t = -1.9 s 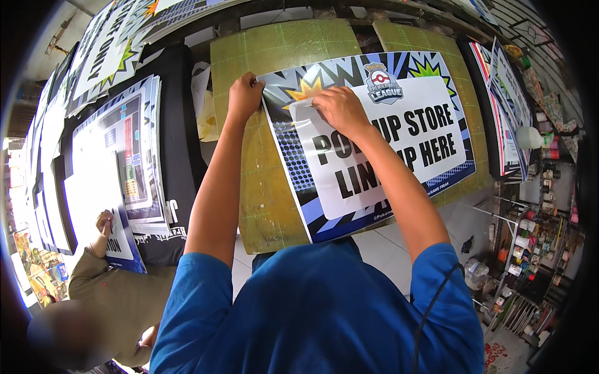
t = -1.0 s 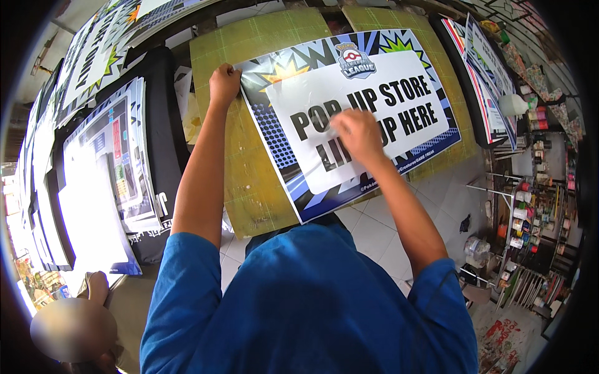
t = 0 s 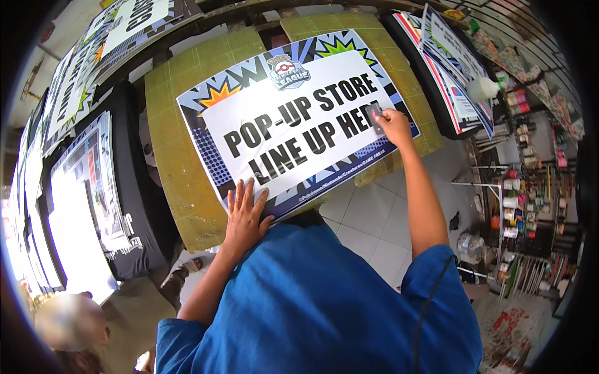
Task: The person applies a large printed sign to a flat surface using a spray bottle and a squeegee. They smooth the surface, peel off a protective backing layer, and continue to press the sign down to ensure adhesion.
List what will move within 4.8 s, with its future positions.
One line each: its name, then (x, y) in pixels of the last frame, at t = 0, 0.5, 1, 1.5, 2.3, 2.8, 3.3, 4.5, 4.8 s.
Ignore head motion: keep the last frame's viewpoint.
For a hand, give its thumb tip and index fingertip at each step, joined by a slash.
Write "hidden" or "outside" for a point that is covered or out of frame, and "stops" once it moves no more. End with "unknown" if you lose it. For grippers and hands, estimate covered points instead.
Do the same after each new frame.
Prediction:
"Pop-up store line up here" vinyl sheet: (301, 122) (304, 122) (304, 121) (302, 122) (294, 128) (295, 127) (294, 129) (285, 138) (287, 135)
small dark squeegee card: (376, 115) (330, 135) (304, 159) (307, 150) (259, 178) (243, 188) (300, 165) (244, 205) (310, 155)
left hand: (270, 218)/(266, 191) (291, 212)/(281, 188) (288, 215)/(273, 194) (293, 218)/(295, 194) (300, 216)/(300, 202) (301, 213)/(298, 203) (247, 227)/(234, 232) (247, 224)/(243, 231) (249, 229)/(240, 225)
right hand: (376, 117)/(381, 119) (331, 135)/(337, 138) (306, 160)/(314, 159) (305, 150)/(315, 151) (257, 180)/(268, 176) (240, 185)/(254, 183) (298, 162)/(314, 164) (241, 204)/(255, 203) (306, 149)/(317, 157)

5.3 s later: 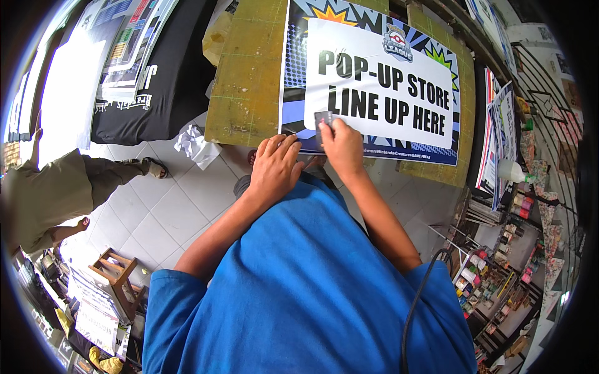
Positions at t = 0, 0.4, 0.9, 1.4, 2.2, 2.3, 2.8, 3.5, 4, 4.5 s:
"Pop-up store line up here" vinyl sheet: (382, 87) (384, 87) (387, 88) (384, 86) (386, 86) (386, 82) (384, 86) (389, 85) (391, 84) (398, 82)
small dark squeegee card: (323, 126) (301, 125) (385, 107) (396, 102) (346, 80) (362, 76) (343, 111) (340, 113) stops
left hand: (300, 164)/(299, 143) (287, 162)/(284, 138) (294, 159)/(290, 129) (313, 129)/(302, 96) (323, 132)/(307, 97) (319, 118)/(302, 84) outside outside outside (348, 3)/(340, 2)
right hand: (322, 125)/(330, 133) (300, 122)/(311, 129) (388, 105)/(384, 112) (395, 99)/(397, 107) (345, 78)/(356, 89) (360, 77)/(365, 83) (353, 115)/(349, 106) (350, 118)/(347, 109) stops

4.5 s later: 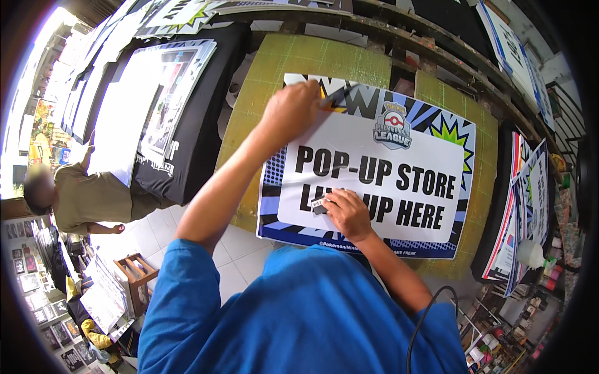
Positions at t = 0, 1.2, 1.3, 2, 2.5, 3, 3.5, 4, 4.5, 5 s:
"Pop-up store line up here" vinyl sheet: (376, 180) (389, 186) (381, 183) (381, 186) (383, 185) (386, 187) (389, 187) (394, 189) (388, 185) (390, 184)
small dark squeegee card: (319, 206) (320, 205) (320, 204) (318, 204) (317, 204) (317, 204) (317, 204) (315, 203) (345, 189) (477, 194)
left hand: (317, 99)/(312, 98) (383, 146)/(385, 139) (369, 113)/(358, 107) (330, 71)/(326, 66) (330, 71)/(326, 64) (329, 68)/(321, 64) (332, 69)/(324, 67) (347, 86)/(340, 84) (307, 58)/(303, 59) (305, 57)/(303, 61)
right hand: (330, 208)/(326, 201) (331, 210)/(327, 198) (331, 212)/(327, 202) (328, 211)/(325, 202) (327, 212)/(324, 201) (327, 210)/(324, 202) (326, 209)/(324, 204) (324, 208)/(322, 203) (350, 195)/(350, 190) (480, 194)/(485, 190)

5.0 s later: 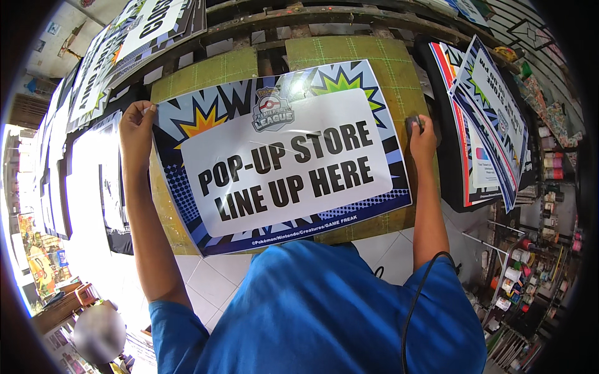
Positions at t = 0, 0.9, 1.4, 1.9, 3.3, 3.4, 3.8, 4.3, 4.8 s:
"Pop-up store line up here" vinyl sheet: (285, 164) (276, 169) (268, 177) (265, 179) (276, 180) (279, 179) (280, 175) (279, 177) (276, 167)
small dark squeegee card: (413, 125) (411, 144) stops
printed "Waiting area" sign board: (201, 143) (201, 143) (201, 143) (201, 143) (201, 143) (201, 143) (214, 176) (221, 178) (236, 177)
left hand: (153, 105)/(154, 108) (160, 97)/(165, 89) (170, 88)/(176, 81) (179, 82)/(183, 73) (186, 71)/(188, 69) (185, 70)/(186, 68) (170, 81)/(172, 76) (169, 74)/(171, 72) (170, 68)/(171, 68)
right hand: (415, 123)/(420, 117) (213, 267)/(195, 241) (209, 253)/(203, 232) (208, 262)/(209, 241) (240, 255)/(250, 253) (240, 253)/(249, 252) (245, 255)/(250, 249) (265, 243)/(270, 249) (286, 242)/(291, 245)

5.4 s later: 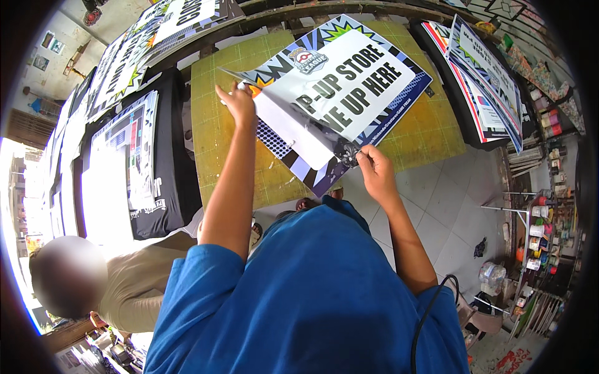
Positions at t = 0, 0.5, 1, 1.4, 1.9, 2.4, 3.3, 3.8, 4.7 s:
"Pop-up store line up here" vinyl sheet: (332, 96) (333, 94) (350, 86) (355, 79) (358, 91) (351, 86) (344, 89) (347, 85) (352, 83)
printed "Waiting area" sign board: (298, 133) (304, 154) (303, 124) (307, 119) (307, 114) (320, 101) stops
left hand: (241, 87)/(220, 86) (260, 106)/(237, 95) (267, 108)/(257, 95) (269, 108)/(257, 94) (268, 110)/(257, 96) (304, 32)/(303, 25) (307, 37)/(302, 35) (313, 32)/(307, 33) (311, 28)/(304, 31)
right hand: (358, 155)/(359, 159) (350, 162)/(353, 160) (373, 153)/(376, 152) (414, 112)/(416, 111) (415, 104)/(415, 108) (408, 114)/(407, 111) (402, 116)/(401, 108) (408, 103)/(409, 110) (409, 110)/(416, 90)

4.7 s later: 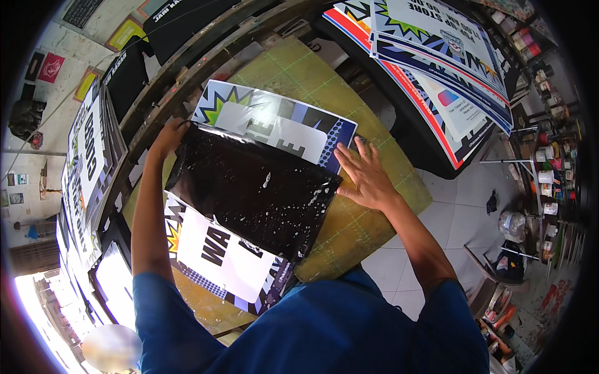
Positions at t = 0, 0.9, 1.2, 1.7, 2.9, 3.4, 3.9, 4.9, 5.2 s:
"Pop-up store line up here" vinyl sheet: (255, 187) (256, 185) (257, 185) (252, 180) (257, 161) (255, 154) (243, 158) (238, 147) (238, 144)
left hand: (187, 124)/(186, 128) (186, 126)/(184, 129) (186, 125)/(184, 129) (183, 122)/(182, 124) (172, 103)/(167, 99) (171, 96)/(167, 96) (144, 110)/(143, 110) (142, 96)/(141, 95) (147, 91)/(146, 91)
right hand: (335, 192)/(339, 149) (336, 144)/(349, 114) (333, 142)/(347, 113) (333, 176)/(341, 161) (336, 141)/(338, 132) (339, 130)/(340, 120) (326, 201)/(320, 183) (319, 180)/(341, 187) (319, 176)/(340, 184)

